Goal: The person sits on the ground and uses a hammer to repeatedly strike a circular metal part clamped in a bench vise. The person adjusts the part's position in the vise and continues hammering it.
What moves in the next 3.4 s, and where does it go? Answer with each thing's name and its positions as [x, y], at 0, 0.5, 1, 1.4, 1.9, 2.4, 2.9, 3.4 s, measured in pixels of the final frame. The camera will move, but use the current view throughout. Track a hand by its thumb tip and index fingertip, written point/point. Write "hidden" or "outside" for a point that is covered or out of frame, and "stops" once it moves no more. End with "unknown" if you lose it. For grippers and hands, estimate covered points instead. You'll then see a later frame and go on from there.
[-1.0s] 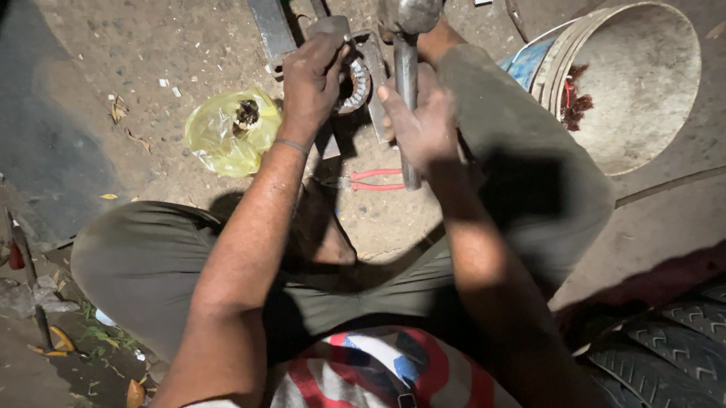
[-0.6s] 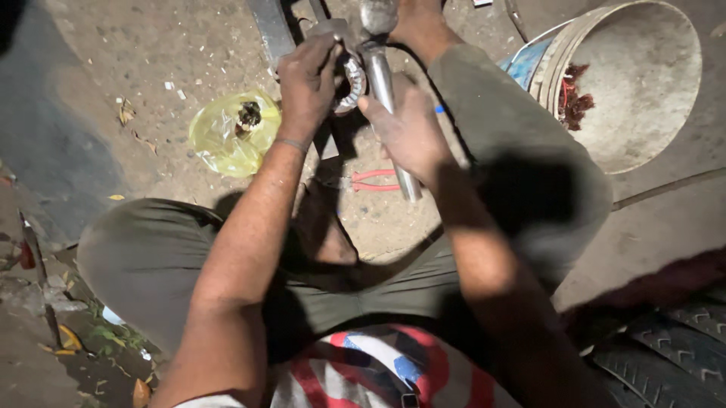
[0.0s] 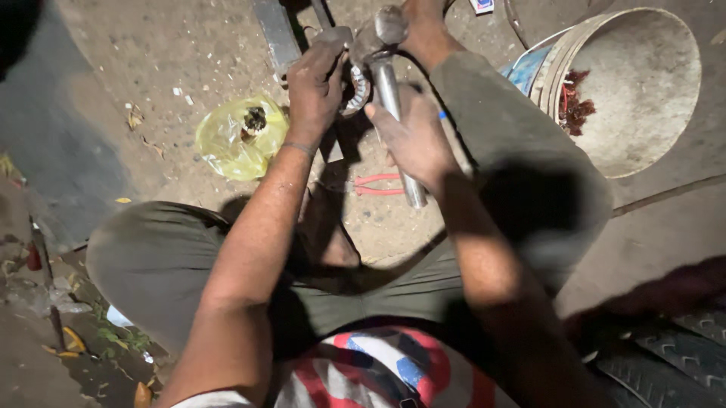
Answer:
metal-handled hammer: [388, 91] [393, 91] [403, 97] [404, 96] [404, 98] [407, 65] [400, 56] [395, 67]
thin metal punch: hidden hidden [289, 15] [295, 22] [315, 34] [345, 48] stops
left hand: [339, 56]/[340, 41] [341, 56]/[344, 42] [300, 29]/[300, 25] [303, 33]/[308, 19] [319, 42]/[322, 35] [335, 59]/[334, 40] [338, 59]/[333, 40] [340, 61]/[337, 45]
right hand: [372, 109]/[382, 115] [376, 107]/[382, 119] [385, 99]/[386, 102] [387, 101]/[389, 106] [386, 100]/[387, 105] [385, 88]/[389, 88] [377, 81]/[382, 84] [377, 94]/[385, 81]

